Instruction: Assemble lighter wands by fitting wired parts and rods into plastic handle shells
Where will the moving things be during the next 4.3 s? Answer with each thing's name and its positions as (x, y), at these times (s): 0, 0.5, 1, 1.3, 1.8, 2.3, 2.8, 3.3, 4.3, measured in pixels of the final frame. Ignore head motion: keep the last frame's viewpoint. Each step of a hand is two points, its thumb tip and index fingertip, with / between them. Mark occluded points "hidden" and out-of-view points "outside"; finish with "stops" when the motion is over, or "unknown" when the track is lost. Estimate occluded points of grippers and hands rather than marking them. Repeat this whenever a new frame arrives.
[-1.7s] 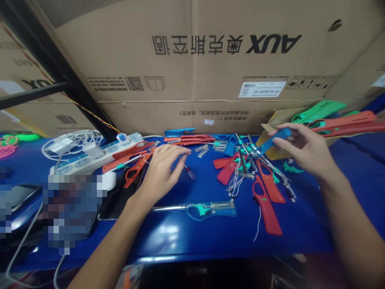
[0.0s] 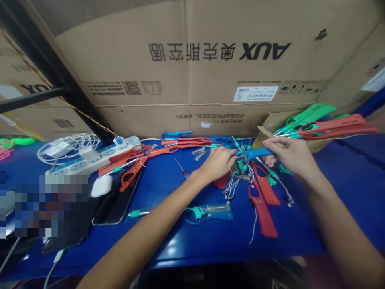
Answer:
blue handle shell half: (258, 151) (256, 147) (214, 173) (209, 198) (204, 215) stops
left hand: (237, 157)/(237, 156) (235, 157)/(241, 147) (185, 173)/(194, 171) (177, 213)/(184, 187) (169, 211)/(176, 203) (175, 211)/(180, 206) (178, 213)/(183, 208) (178, 212)/(182, 205) (177, 213)/(181, 210)

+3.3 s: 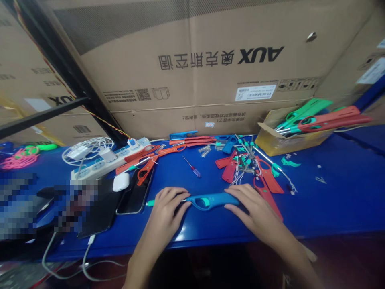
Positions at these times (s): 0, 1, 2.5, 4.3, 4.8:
blue handle shell half: (214, 200) (212, 202) outside (180, 185) (194, 170)
blue lighter body with metal rod: (203, 202) (204, 204) (200, 243) (179, 165) (196, 158)
left hand: (189, 202)/(192, 196) (189, 202)/(192, 200) (203, 246)/(220, 253) (171, 153)/(187, 153) (194, 140)/(205, 148)
right hand: (228, 204)/(223, 192) (226, 204)/(223, 194) (240, 253)/(231, 252) (324, 172)/(331, 180) unknown

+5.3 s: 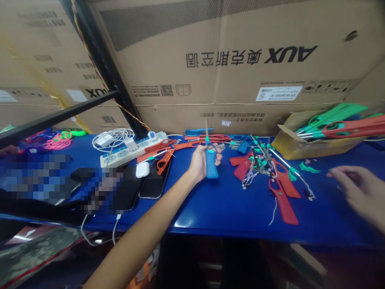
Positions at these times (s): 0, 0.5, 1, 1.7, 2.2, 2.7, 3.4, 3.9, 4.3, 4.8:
blue handle shell half: (211, 162) (208, 158) (211, 160) (213, 155) (225, 150) (229, 147) (234, 147) (235, 148) (231, 142) (223, 141)
blue lighter body with metal rod: (210, 153) (207, 149) (210, 152) (210, 147) (218, 146) (223, 144) (227, 144) (228, 145) (227, 136) (219, 133)
white earbud case: (143, 169) (143, 169) (143, 169) (143, 169) (143, 169) (153, 166) (167, 166) stops
orange handle shell half: (164, 161) (164, 161) (164, 161) (164, 161) (164, 161) (166, 160) (180, 157) stops
left hand: (208, 144)/(218, 144) (205, 139)/(213, 142) (208, 141)/(215, 145) (206, 142)/(217, 147) (132, 187)/(127, 175) (157, 175)/(156, 169) (135, 194)/(127, 182) (145, 185)/(134, 172) (221, 133)/(235, 146) (230, 144)/(229, 142)

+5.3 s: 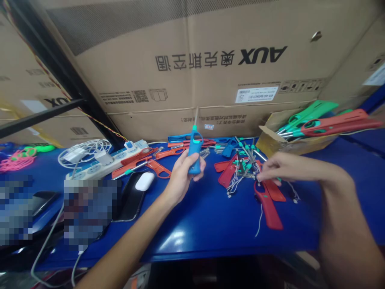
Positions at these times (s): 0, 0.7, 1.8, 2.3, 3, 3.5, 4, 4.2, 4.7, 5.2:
blue handle shell half: (194, 153) (192, 151) (185, 150) (186, 150) (188, 151) (187, 151) (188, 151) (187, 150) (182, 147) (182, 147)
blue lighter body with metal rod: (195, 142) (196, 142) (186, 139) (186, 139) (188, 140) (188, 140) (188, 139) (188, 139) (182, 137) (182, 138)
long red-handled screwdriver: hidden (258, 150) (227, 140) (219, 163) (218, 163) (217, 164) (217, 164) (217, 165) (213, 167) (210, 168)
left hand: (201, 153)/(198, 159) (200, 155)/(196, 168) (188, 144)/(191, 165) (186, 146)/(193, 168) (188, 147)/(194, 167) (188, 147)/(194, 167) (187, 147)/(194, 168) (188, 147)/(192, 165) (182, 146)/(185, 163) (182, 146)/(184, 163)
right hand: (254, 175)/(271, 183) (252, 143)/(255, 149) (230, 145)/(231, 138) (232, 161)/(229, 159) (229, 162)/(227, 160) (229, 164)/(226, 160) (228, 164)/(226, 160) (227, 165)/(223, 161) (223, 170)/(220, 166) (222, 171)/(218, 168)

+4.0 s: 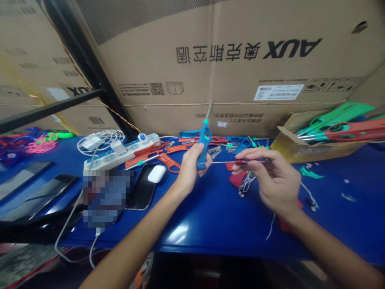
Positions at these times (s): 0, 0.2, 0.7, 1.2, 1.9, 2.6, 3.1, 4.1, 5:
blue handle shell half: (203, 146) (203, 146) (198, 142) (198, 142) (196, 140) (191, 134) (190, 132) (189, 130) (198, 133)
blue lighter body with metal rod: (205, 135) (204, 134) (199, 132) (199, 133) (197, 130) (192, 124) (191, 121) (191, 120) (199, 123)
long red-handled screwdriver: (236, 162) (236, 163) (231, 164) (229, 166) (229, 166) (225, 169) (223, 171) (222, 170) (227, 165)
left hand: (204, 142)/(209, 165) (204, 143)/(207, 162) (199, 141)/(200, 159) (198, 141)/(199, 159) (198, 143)/(198, 156) (194, 139)/(195, 150) (192, 139)/(195, 141) (192, 139)/(196, 142) (200, 143)/(202, 144)
right hand: (249, 163)/(248, 159) (247, 164)/(245, 159) (242, 168)/(240, 164) (240, 170)/(238, 166) (240, 167)/(234, 165) (228, 176)/(227, 169) (224, 178)/(226, 171) (223, 177)/(223, 168) (228, 170)/(227, 162)

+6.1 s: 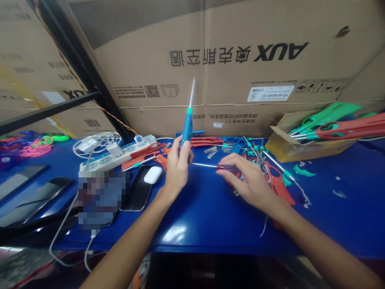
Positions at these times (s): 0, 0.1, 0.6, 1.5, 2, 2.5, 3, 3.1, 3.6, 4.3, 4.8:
blue lighter body with metal rod: (188, 124) (192, 125) (191, 122) (194, 126) (193, 126) (192, 123) (194, 121) (189, 121) (191, 122) (185, 118) (186, 116)
left hand: (190, 142)/(194, 144) (193, 143)/(196, 142) (191, 142)/(195, 143) (193, 146)/(198, 148) (193, 147)/(197, 143) (191, 144)/(196, 141) (192, 146)/(194, 137) (190, 144)/(193, 137) (192, 145)/(193, 138) (188, 144)/(187, 134) (188, 145)/(187, 133)
right hand: (220, 172)/(221, 173) (222, 168)/(226, 179) (224, 167)/(223, 173) (222, 166)/(226, 175) (224, 167)/(230, 180) (225, 167)/(228, 177) (224, 169)/(225, 173) (221, 174)/(222, 170) stops

